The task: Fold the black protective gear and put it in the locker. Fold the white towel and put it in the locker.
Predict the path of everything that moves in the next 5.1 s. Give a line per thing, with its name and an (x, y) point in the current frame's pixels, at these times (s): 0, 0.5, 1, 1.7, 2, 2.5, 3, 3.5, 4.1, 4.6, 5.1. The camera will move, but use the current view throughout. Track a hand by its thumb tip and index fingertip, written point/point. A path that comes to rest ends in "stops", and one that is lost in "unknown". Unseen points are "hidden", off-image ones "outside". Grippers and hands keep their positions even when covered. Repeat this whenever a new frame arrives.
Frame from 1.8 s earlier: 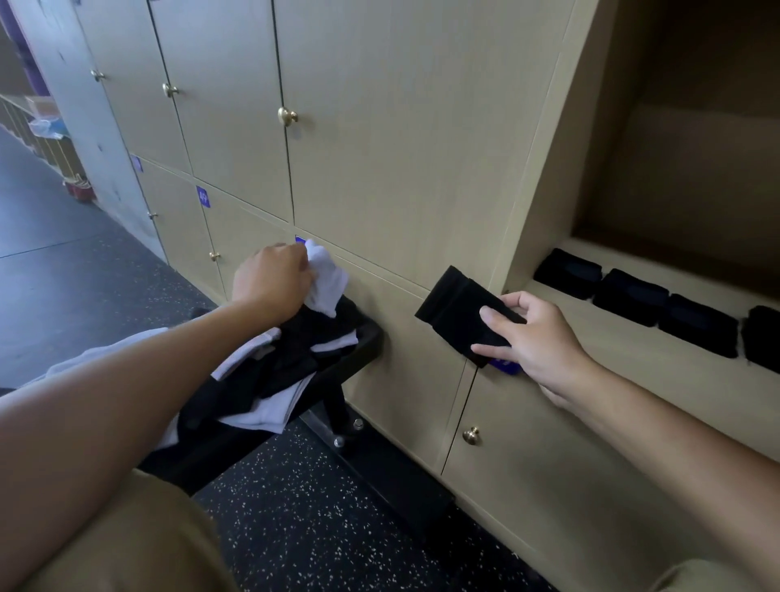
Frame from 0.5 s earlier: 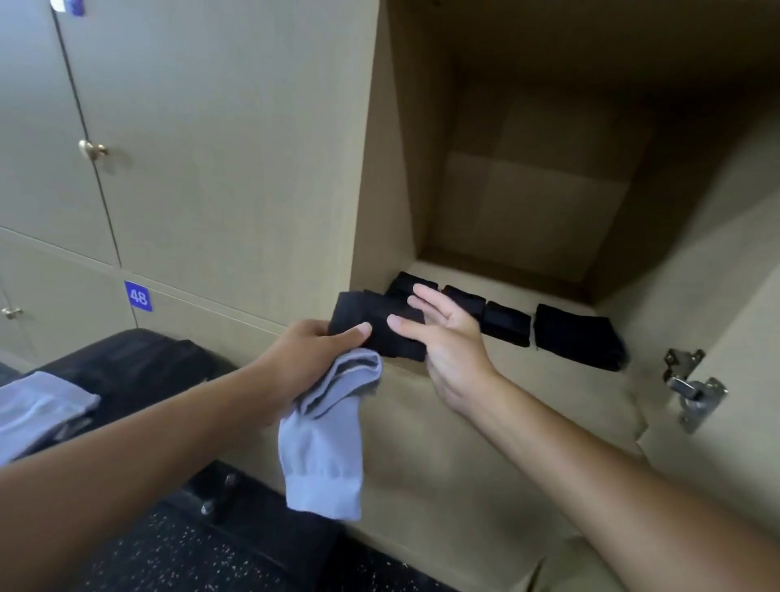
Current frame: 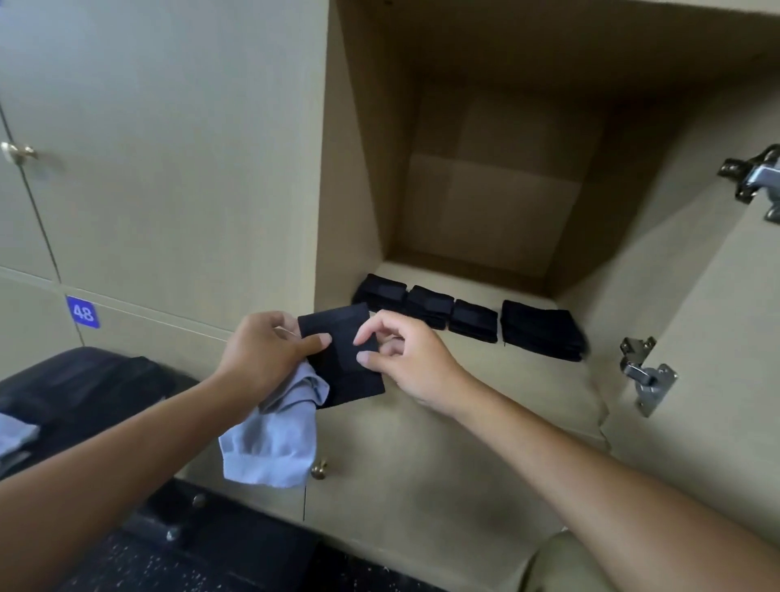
black wrist wrap: (342, 354) (427, 334) (486, 299) (475, 306) (474, 313) stops
white fabric sleeve: (273, 433) (290, 422) (301, 423) (297, 427) (294, 429) (268, 432) (271, 426) (300, 413) (323, 392) (298, 378) (285, 389)
left hand: (331, 336)/(296, 348) (353, 336)/(339, 353) (361, 338)/(349, 352) (357, 344)/(346, 358) (354, 346)/(342, 359) (320, 338)/(311, 356) (270, 343)/(285, 359) (259, 317)/(299, 358) (264, 453)/(256, 451) (211, 377)/(216, 378) (211, 352)/(191, 368)
right hand: (361, 357)/(362, 344) (443, 328)/(434, 316) (499, 300)/(492, 284) (488, 305)/(485, 294) (486, 312)/(492, 306) (405, 319)/(406, 312) (268, 425)/(268, 362) (293, 342)/(312, 363) (380, 314)/(391, 336) (377, 352)/(395, 362) (358, 349)/(363, 365)

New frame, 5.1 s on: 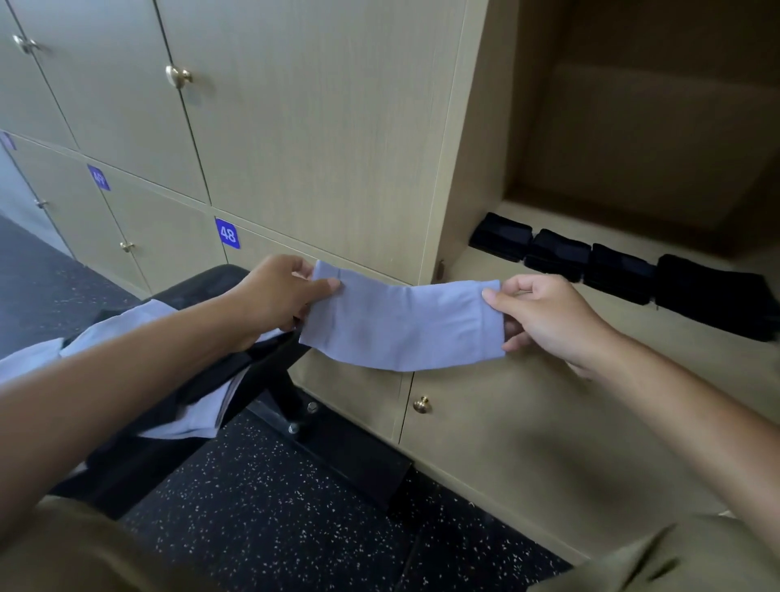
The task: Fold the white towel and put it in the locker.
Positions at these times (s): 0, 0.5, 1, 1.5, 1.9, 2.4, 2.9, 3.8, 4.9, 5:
white fabric sleeve: (405, 323) (412, 332) (406, 334) (423, 301) (427, 307) (432, 278) (477, 224) (448, 230) (444, 275) (446, 279)
left hand: (338, 278)/(319, 291) (405, 285)/(385, 285) (413, 248)/(418, 295) (409, 251)/(398, 255) (409, 296)/(399, 311) (407, 272)/(386, 250) (433, 268)/(428, 282) (429, 284)/(407, 230) (406, 287)/(419, 249) (411, 291)/(420, 241)
right hand: (485, 292)/(488, 310) (440, 293)/(443, 306) (421, 275)/(427, 291) (453, 286)/(449, 266) (459, 287)/(451, 267) (468, 277)/(459, 254) (503, 245)/(491, 220) (491, 254)/(481, 225) (488, 271)/(507, 245) (484, 265)/(503, 246)

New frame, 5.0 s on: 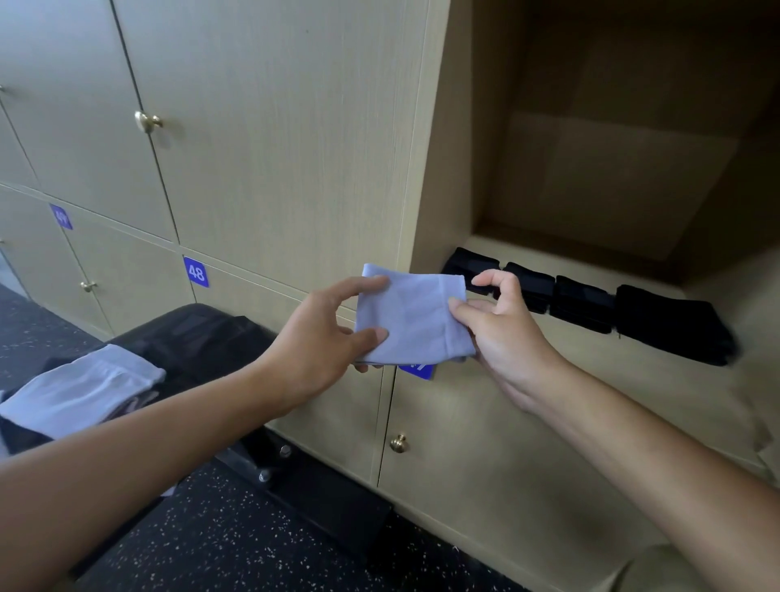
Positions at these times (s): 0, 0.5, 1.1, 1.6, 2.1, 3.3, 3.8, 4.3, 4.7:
white fabric sleeve: (414, 317) (458, 325) (561, 343) (585, 349) (655, 380) (588, 400) stops
white fabric sleeve: (83, 389) (83, 389) (83, 389) (83, 389) (83, 389) (83, 389) (83, 389) (83, 389) outside
left hand: (380, 329)/(388, 280) (414, 342)/(418, 294) (462, 376)/(474, 360) (450, 386)/(455, 381) (435, 391)/(440, 387) (355, 377)/(358, 373) (237, 361)/(239, 338) (210, 403)/(192, 342) (175, 378)/(163, 376)
right hand: (451, 301)/(469, 282) (465, 326)/(455, 303) (579, 350)/(572, 330) (507, 353)/(521, 324) (559, 375)/(578, 350) (487, 340)/(500, 351) (379, 361)/(388, 363) (359, 375)/(365, 371) (357, 379)/(363, 375)

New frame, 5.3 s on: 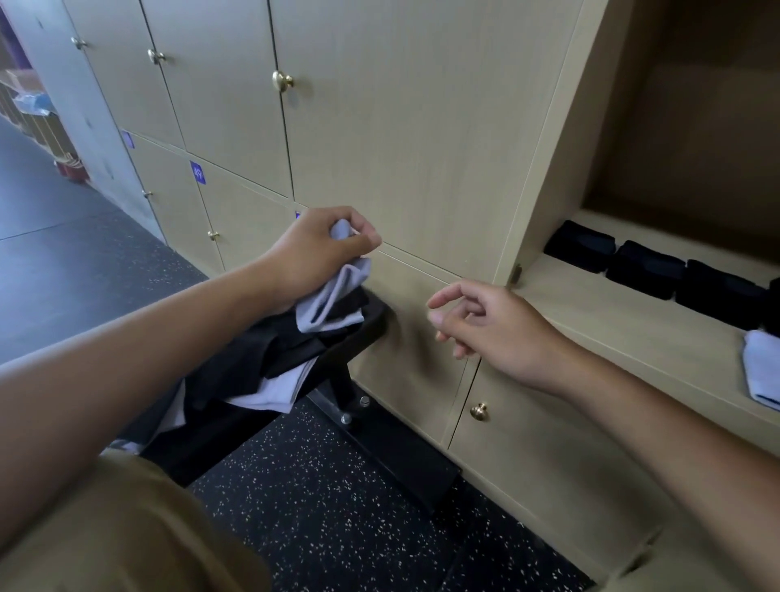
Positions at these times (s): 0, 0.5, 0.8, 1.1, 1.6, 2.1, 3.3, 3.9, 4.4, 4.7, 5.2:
white fabric sleeve: (334, 287) (427, 308) (457, 303) (487, 299) (506, 307) (538, 294) (693, 307) outside outside outside outside
left hand: (376, 237)/(372, 246) (434, 238)/(442, 241) (446, 270)/(442, 257) (429, 285)/(439, 295) (454, 297)/(447, 303) (476, 247)/(501, 284) (635, 273)/(599, 276) (734, 323)/(740, 306) outside outside outside/(778, 336)
right hand: (431, 313)/(430, 310) (428, 281)/(425, 290) (468, 291)/(450, 288) (503, 279)/(506, 276) (515, 283)/(513, 282) (479, 277)/(496, 276) (666, 293)/(692, 258) outside outside outside outside

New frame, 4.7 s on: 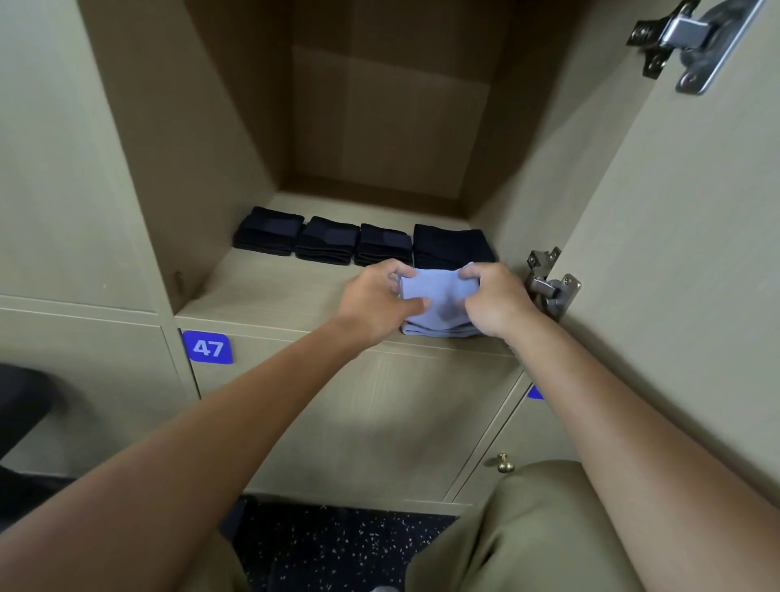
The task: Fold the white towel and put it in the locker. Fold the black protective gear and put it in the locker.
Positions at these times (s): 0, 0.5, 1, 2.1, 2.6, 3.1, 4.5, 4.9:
left hand: (430, 298)/(416, 275) (422, 294)/(409, 274) (349, 312)/(345, 301) outside outside outside outside outside
right hand: (474, 297)/(462, 268) (477, 301)/(464, 275) (428, 286)/(449, 270) (33, 367)/(38, 355) outside outside outside outside

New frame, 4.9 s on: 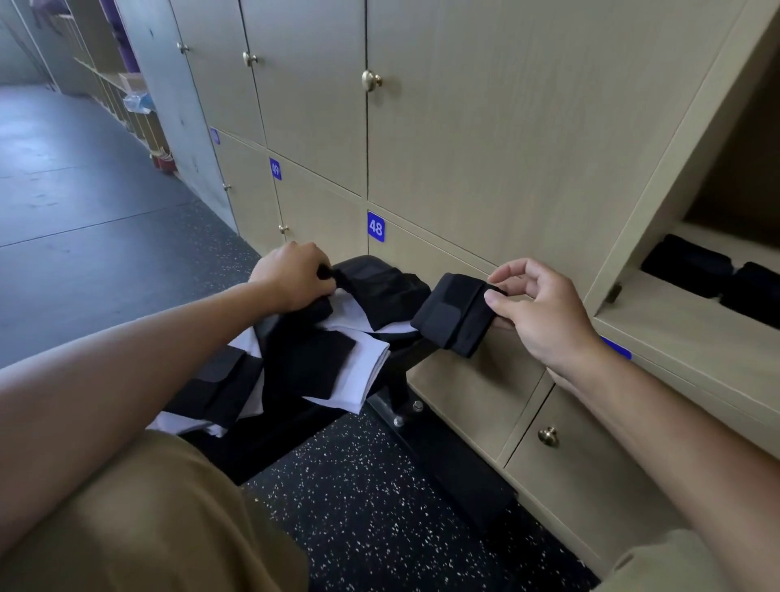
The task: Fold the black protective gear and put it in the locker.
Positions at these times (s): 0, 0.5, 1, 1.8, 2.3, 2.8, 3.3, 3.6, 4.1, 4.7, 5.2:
black wrist wrap: (457, 314) (484, 296) (575, 299) (724, 343) (773, 270) (721, 238) (700, 249) (691, 251) (701, 252) stops
black wrist wrap: (314, 299) (358, 191) (481, 232) (579, 289) (582, 303) (599, 311) (598, 305) (586, 303) (582, 303) (674, 312) (717, 297)
long black fabric sleeve: (292, 320) (334, 240) (435, 273) (533, 335) (542, 352) (561, 362) (560, 358) (550, 355) (545, 354) (617, 371) (549, 375)
left hand: (335, 280)/(325, 285) (343, 172)/(331, 192) (469, 212)/(453, 230) (582, 271)/(560, 285) (595, 287)/(570, 298) (619, 304)/(586, 306) (621, 297)/(590, 300) (610, 290)/(578, 298) (607, 289)/(575, 297) (696, 339)/(670, 332) (649, 272)/(623, 297)
right hand: (488, 294)/(490, 284) (527, 281)/(519, 272) (623, 282)/(619, 274) outside/(756, 327) outside (747, 257)/(750, 226) (721, 258)/(720, 237) (714, 251)/(718, 242) (734, 249)/(722, 266) (682, 301)/(656, 319) (736, 280)/(771, 298)

